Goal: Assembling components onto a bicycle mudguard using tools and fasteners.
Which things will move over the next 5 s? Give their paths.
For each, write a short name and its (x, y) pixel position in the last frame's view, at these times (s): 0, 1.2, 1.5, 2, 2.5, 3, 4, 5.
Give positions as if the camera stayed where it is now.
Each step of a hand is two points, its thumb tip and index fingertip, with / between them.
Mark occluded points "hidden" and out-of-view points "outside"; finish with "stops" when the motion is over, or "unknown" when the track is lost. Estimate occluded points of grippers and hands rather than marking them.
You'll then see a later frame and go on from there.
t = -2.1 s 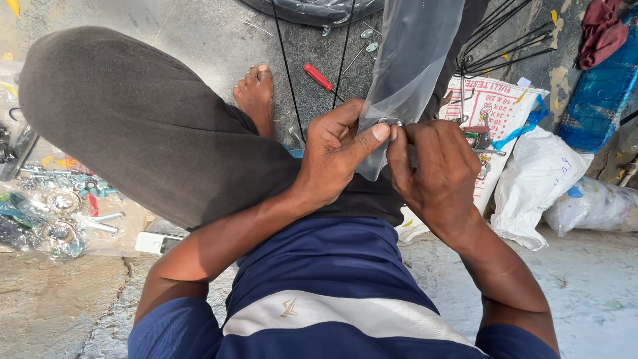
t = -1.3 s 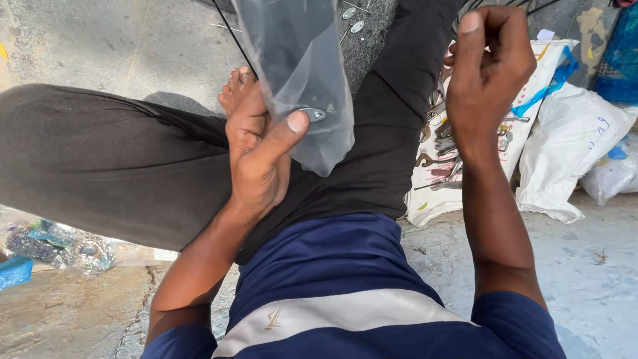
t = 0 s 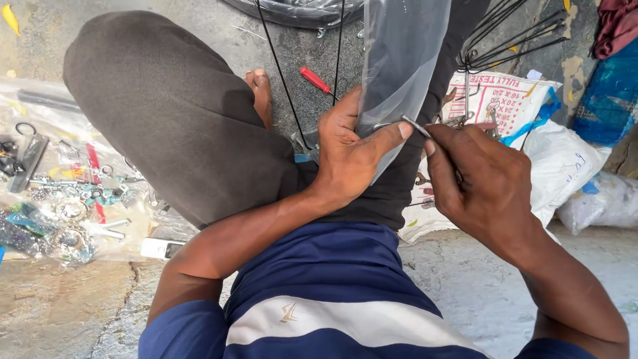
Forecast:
dark mudguard in clear plastic sleeve: (401, 60) outside outside (444, 45) (413, 52) (424, 53) (444, 50) (423, 52)
thin metal punch: (417, 128) hidden hidden (427, 143) (447, 144) (415, 128) hidden (410, 120)
small oval metal plate: (385, 125) hidden hidden hidden (386, 117) (389, 124) (396, 136) (386, 123)
left hand: (405, 126)/(402, 99) (391, 131)/(401, 110) (393, 132)/(392, 119) (416, 142)/(423, 113) (404, 124)/(409, 93) (409, 129)/(413, 102) (414, 143)/(418, 108) (397, 130)/(401, 104)
right hand: (432, 140)/(433, 124) (405, 143)/(417, 139) (408, 148)/(415, 140) (422, 151)/(423, 145) (480, 177)/(483, 175) (430, 153)/(434, 150) (419, 133)/(426, 129) (415, 136)/(423, 134)

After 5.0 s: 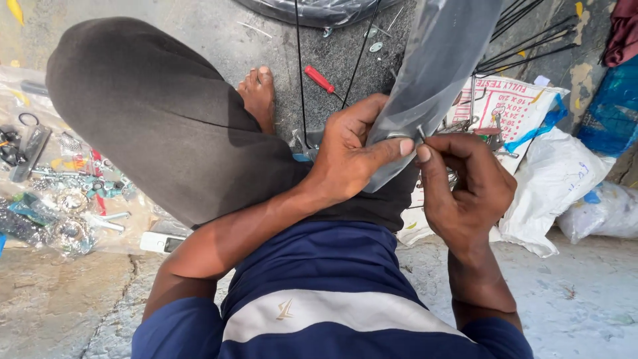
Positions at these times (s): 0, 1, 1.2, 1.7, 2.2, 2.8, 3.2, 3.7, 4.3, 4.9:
dark mudguard in clear plastic sleeve: (441, 65) (441, 70) (437, 61) (415, 70) (361, 13) (372, 29) (355, 36) (524, 185) (498, 257) (465, 247)
thin metal punch: (422, 135) (423, 138) (434, 145) hidden hidden hidden hidden hidden hidden hidden
black U-shaped wire stay: hidden hidden hidden hidden hidden (519, 102) (509, 89) (524, 85) (482, 183) (455, 165)
small oval metal plate: (397, 137) (400, 138) (398, 134) (387, 134) (359, 129) (373, 128) (372, 166) hidden hidden hidden
left hand: (408, 145)/(413, 117) (413, 148)/(415, 126) (410, 144)/(414, 118) (397, 145)/(400, 101) (359, 141)/(360, 116) (374, 139)/(376, 110) (375, 174)/(375, 153) (386, 221)/(392, 200) (378, 230)/(380, 215) (370, 224)/(375, 211)
right hand: (426, 152)/(435, 150) (429, 151)/(437, 150) (439, 157)/(446, 156) (407, 79)/(410, 81) (484, 67)/(487, 67) (465, 96)/(506, 104) (460, 90)/(512, 96) (544, 71)/(559, 47) (517, 165)/(543, 116) (476, 162)/(491, 118)

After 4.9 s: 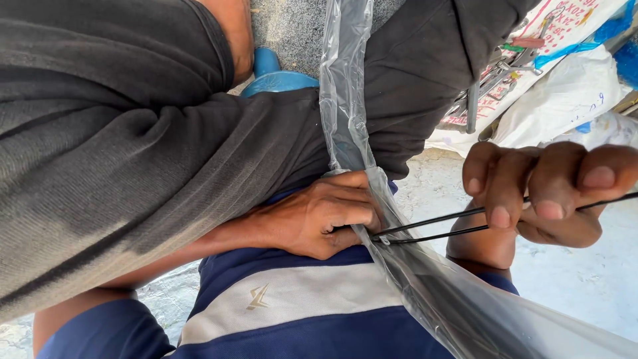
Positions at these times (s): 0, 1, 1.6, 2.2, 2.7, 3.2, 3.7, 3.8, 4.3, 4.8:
dark mudguard in clear plastic sleeve: (474, 314) (606, 228) (418, 3) outside (469, 34) (505, 76) (535, 90) (551, 88) (585, 123) (575, 113)
small oval metal plate: hidden hidden (404, 75) (422, 71) (463, 98) (470, 141) (460, 180) (463, 187) hidden hidden
small silver screw: hidden hidden hidden hidden hidden (508, 192) (489, 179) (496, 189) (490, 202) (484, 213)
left hand: (361, 241)/(371, 232) (460, 268)/(452, 226) outside outside (447, 64)/(482, 36) (464, 112)/(486, 92) (471, 164)/(490, 120) (474, 170)/(494, 128) (481, 193)/(511, 153) (491, 249)/(510, 185)
right hand: (525, 208)/(594, 186) outside outside (426, 103)/(461, 90) (541, 70)/(602, 76) (530, 209)/(546, 181) (487, 191)/(542, 184) (489, 190)/(550, 198) (496, 240)/outside (479, 194)/(543, 133)

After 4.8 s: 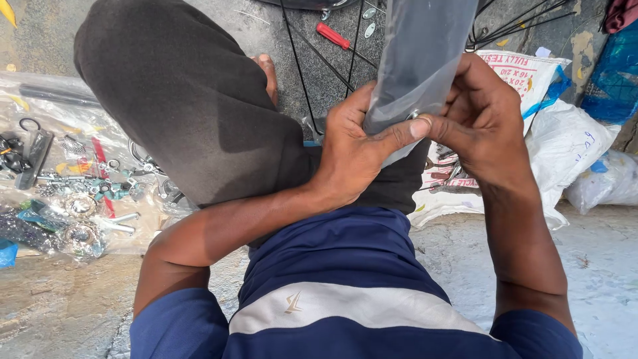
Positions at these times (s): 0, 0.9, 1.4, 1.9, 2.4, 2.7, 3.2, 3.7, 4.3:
dark mudguard in clear plastic sleeve: (424, 55) (498, 220) (492, 227) (465, 230) (457, 236) (460, 230) (490, 201) (342, 49) outside
black U-shaped wire stay: hidden (430, 119) (459, 116) (443, 106) (436, 93) (409, 94) (360, 103) hidden hidden
red-handled screwdriver: (345, 44) hidden hidden hidden hidden hidden hidden hidden (338, 17)
small silver screw: (414, 115) hidden hidden hidden hidden hidden hidden (347, 125) (383, 89)
left hand: (421, 127)/(422, 101) (372, 219)/(378, 208) (378, 206)/(385, 196) (374, 214)/(385, 198) (365, 216)/(383, 195) (371, 213)/(384, 197) (371, 203)/(379, 191) (354, 137)/(346, 103) (395, 91)/(378, 74)
right hand: (412, 113)/(425, 73) (436, 177)/(367, 110) (445, 179)/(381, 113) (438, 165)/(381, 90) (427, 159)/(359, 132) (427, 147)/(351, 103) (386, 96)/(349, 107) (369, 7)/(366, 16) (355, 5)/(351, 16)

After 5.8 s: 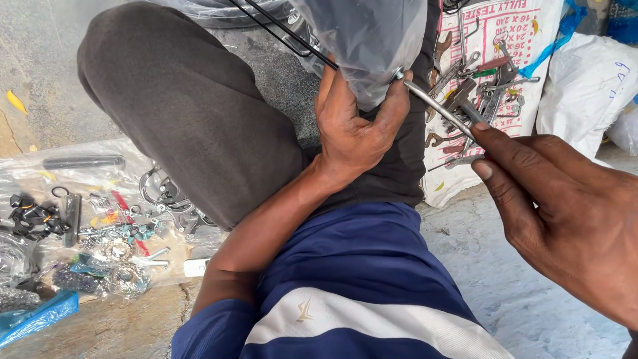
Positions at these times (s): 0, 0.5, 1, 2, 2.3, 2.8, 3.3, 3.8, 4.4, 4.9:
dark mudguard in clear plastic sleeve: (369, 35) (376, 40) (378, 45) (384, 46) (383, 43) (388, 44) (408, 39) (411, 45) (427, 47) (426, 48)
black U-shaped wire stay: (284, 32) (291, 39) (300, 40) (304, 48) (302, 48) (305, 52) (321, 48) (326, 54) (339, 53) (335, 54)
red-handled screwdriver: (469, 133) (459, 136) (473, 154) (472, 155) (472, 158) (484, 145) (465, 163) (478, 163) (474, 168) (463, 169)
left hand: (402, 83)/(388, 65) (396, 93)/(381, 57) (399, 91)/(387, 66) (396, 88)/(383, 70) (396, 88)/(379, 72) (395, 87)/(385, 69) (401, 88)/(388, 75) (403, 93)/(391, 78) (406, 106)/(394, 91) (400, 104)/(392, 90)
right hand: (481, 169)/(480, 132) (467, 167)/(469, 135) (478, 154)/(469, 137) (474, 162)/(467, 150) (470, 169)/(469, 156) (468, 169)/(486, 149) (484, 170)/(470, 161) (470, 178)/(478, 166) (469, 180)/(481, 155) (462, 179)/(470, 160)

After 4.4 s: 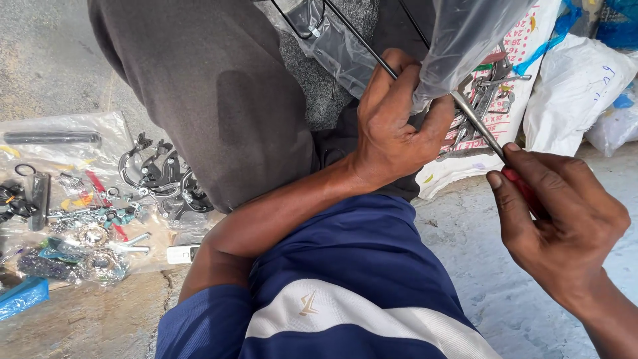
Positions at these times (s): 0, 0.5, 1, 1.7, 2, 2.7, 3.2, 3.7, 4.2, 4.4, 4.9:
dark mudguard in clear plastic sleeve: (471, 35) (470, 36) (485, 37) (496, 34) (497, 35) (514, 37) (513, 38) (507, 40) (580, 102) (581, 209) (530, 100)
black U-shaped wire stay: (374, 35) (369, 35) (383, 40) (382, 40) (378, 43) (381, 46) (379, 47) (376, 48) (445, 61) (509, 49) outside
red-handled screwdriver: (503, 163) (492, 164) (498, 172) (499, 168) (493, 174) (505, 171) (492, 178) (493, 187) (501, 83) (465, 46) outside
left hand: (439, 96)/(431, 80) (433, 93)/(429, 78) (440, 96)/(430, 80) (440, 101)/(435, 90) (441, 102)/(438, 90) (444, 109)/(446, 92) (442, 112)/(440, 95) (441, 115)/(439, 100) (460, 186)/(489, 170) (448, 227)/(485, 221) (372, 155)/(390, 132)
right hand: (496, 174)/(512, 150) (488, 174)/(501, 154) (504, 182)/(499, 167) (495, 178)/(508, 160) (486, 190)/(490, 172) (491, 182)/(509, 155) (483, 186)/(497, 160) (491, 195)/(483, 180) (529, 81)/(513, 83) (522, 51)/(484, 42) (444, 16)/(423, 7)

